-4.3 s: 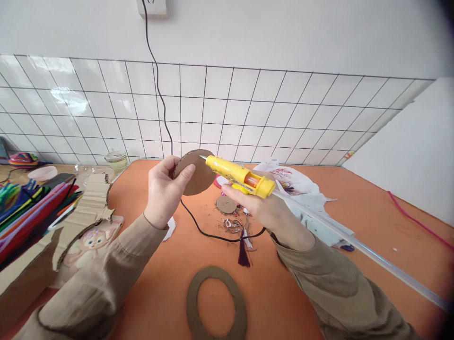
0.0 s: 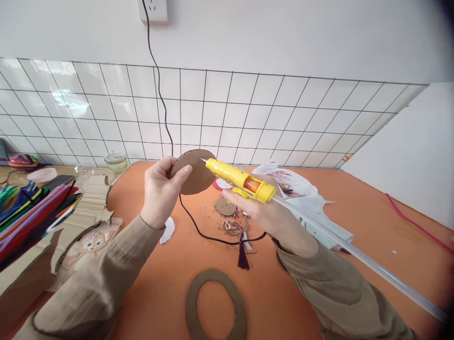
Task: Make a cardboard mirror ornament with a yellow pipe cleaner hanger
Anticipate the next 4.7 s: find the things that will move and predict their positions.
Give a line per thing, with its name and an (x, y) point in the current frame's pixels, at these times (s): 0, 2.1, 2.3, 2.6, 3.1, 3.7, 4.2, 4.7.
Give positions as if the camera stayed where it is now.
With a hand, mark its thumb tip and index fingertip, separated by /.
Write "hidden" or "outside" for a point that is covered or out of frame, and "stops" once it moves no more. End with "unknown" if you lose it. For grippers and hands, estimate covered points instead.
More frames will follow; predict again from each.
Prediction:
large cardboard disc: (194, 172) (195, 175) (194, 173) (183, 166) (167, 150) (166, 150) (174, 165) (192, 180)
yellow hot glue gun: hidden hidden hidden (248, 171) (211, 181) (182, 190) (182, 192) (181, 196)
left hand: (191, 167)/(185, 175) (193, 168)/(186, 177) (192, 167)/(185, 176) (178, 158)/(169, 168) (158, 138)/(150, 155) (154, 135)/(146, 153) (169, 152)/(156, 165) (188, 165)/(178, 174)

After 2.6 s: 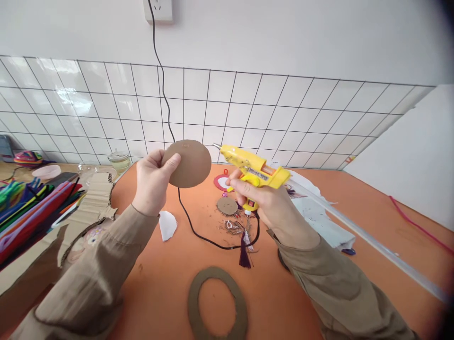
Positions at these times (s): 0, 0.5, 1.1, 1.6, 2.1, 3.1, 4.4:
large cardboard disc: (187, 163) (172, 148) (171, 147) (178, 163) (195, 178) (218, 198) (226, 204)
yellow hot glue gun: (252, 169) (213, 179) (185, 188) (185, 189) stops
yellow pipe cleaner loop: hidden hidden hidden hidden hidden (303, 182) (243, 190)
left hand: (182, 155)/(173, 165) (163, 136)/(154, 152) (159, 133)/(151, 150) (174, 149)/(160, 162) (192, 163)/(182, 172) (218, 186)/(210, 193) (227, 189)/(218, 198)
right hand: (229, 178)/(233, 182) (202, 182)/(205, 179) (181, 187)/(183, 186) unknown

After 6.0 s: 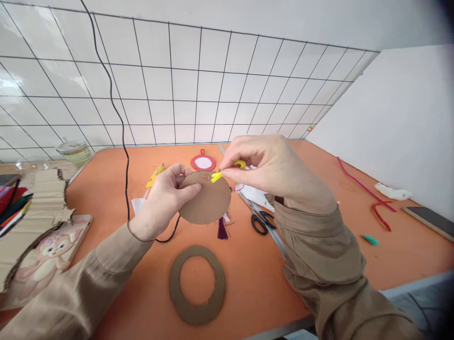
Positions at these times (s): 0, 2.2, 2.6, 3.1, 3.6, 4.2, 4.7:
large cardboard disc: (204, 197) (204, 206) (204, 209) (203, 210) stops
yellow pipe cleaner loop: (227, 170) (223, 173) (222, 175) stops
left hand: (202, 184)/(191, 182) (208, 183)/(198, 168) (214, 185)/(201, 173) (214, 185)/(203, 174) (216, 187)/(205, 175) (213, 188)/(201, 173) (215, 190)/(201, 172)
right hand: (222, 172)/(224, 179) (214, 180)/(212, 176) (216, 181)/(210, 179) (215, 183)/(207, 181) (214, 183)/(214, 187) (207, 182)/(200, 176) (206, 183)/(201, 181)

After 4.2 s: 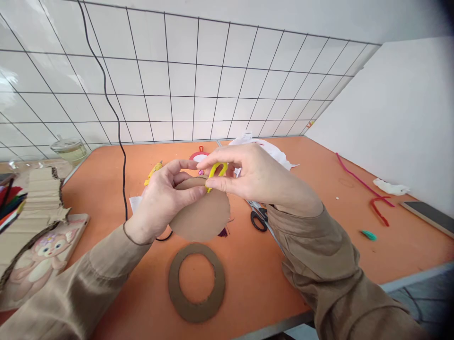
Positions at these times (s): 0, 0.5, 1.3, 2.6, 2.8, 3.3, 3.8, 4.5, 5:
large cardboard disc: (200, 210) (199, 209) (200, 204) (201, 194) (203, 197) (202, 198) stops
yellow pipe cleaner loop: (217, 174) (218, 174) (209, 165) (195, 160) (195, 163) stops
left hand: (212, 185)/(199, 170) (213, 187)/(199, 170) (196, 170)/(193, 164) (201, 174)/(190, 183) (206, 177)/(196, 183) (207, 177)/(194, 183) (208, 178)/(197, 181) (203, 176)/(199, 187) (196, 175)/(195, 185)
right hand: (205, 180)/(197, 174) (204, 180)/(199, 179) (203, 162)/(203, 159) (199, 167)/(234, 172) (194, 167)/(233, 174) (199, 172)/(209, 182) (195, 171)/(229, 183) (187, 169)/(219, 181) (203, 166)/(226, 178)

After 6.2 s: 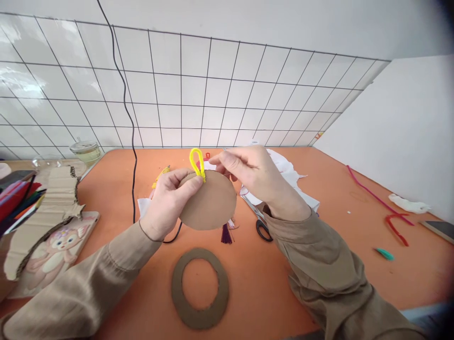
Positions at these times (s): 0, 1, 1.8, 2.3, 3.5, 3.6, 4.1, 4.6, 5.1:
large cardboard disc: (206, 200) (180, 176) (178, 178) (179, 177) (197, 193) (197, 194) (195, 191) (195, 188) (195, 186)
yellow pipe cleaner loop: (198, 163) (170, 144) (169, 145) (167, 144) (185, 157) (186, 157) (187, 154) stops
left hand: (206, 176)/(198, 192) (176, 159)/(167, 175) (177, 160)/(163, 174) (174, 155)/(169, 169) (197, 170)/(192, 183) (200, 171)/(193, 184) (198, 168)/(197, 176) (191, 160)/(196, 175) (199, 170)/(192, 173)

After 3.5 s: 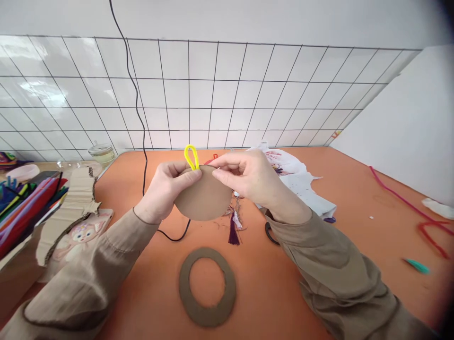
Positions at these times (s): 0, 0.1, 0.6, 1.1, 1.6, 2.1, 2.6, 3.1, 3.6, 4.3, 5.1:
large cardboard disc: (204, 193) (204, 194) (202, 190) (201, 187) (202, 185) (200, 187) (199, 188) (197, 188) (185, 171) (202, 153) (197, 180)
yellow pipe cleaner loop: (192, 158) (193, 158) (194, 155) (196, 154) (195, 153) (194, 154) (193, 154) (192, 154) (185, 147) (199, 128) (188, 143)
left hand: (204, 169)/(199, 183) (207, 171)/(200, 184) (204, 168)/(204, 176) (198, 160)/(203, 175) (206, 170)/(199, 173) (205, 171)/(202, 171) (206, 170)/(205, 169) (203, 173)/(201, 168) (187, 161)/(179, 176) (201, 163)/(193, 155) (200, 161)/(193, 169)
right hand: (210, 171)/(205, 174) (211, 172)/(206, 177) (213, 169)/(206, 174) (215, 167)/(207, 170) (215, 167)/(208, 172) (215, 167)/(208, 173) (213, 170)/(206, 174) (212, 169)/(205, 173) (206, 170)/(200, 164) (210, 162)/(199, 152) (209, 169)/(217, 179)

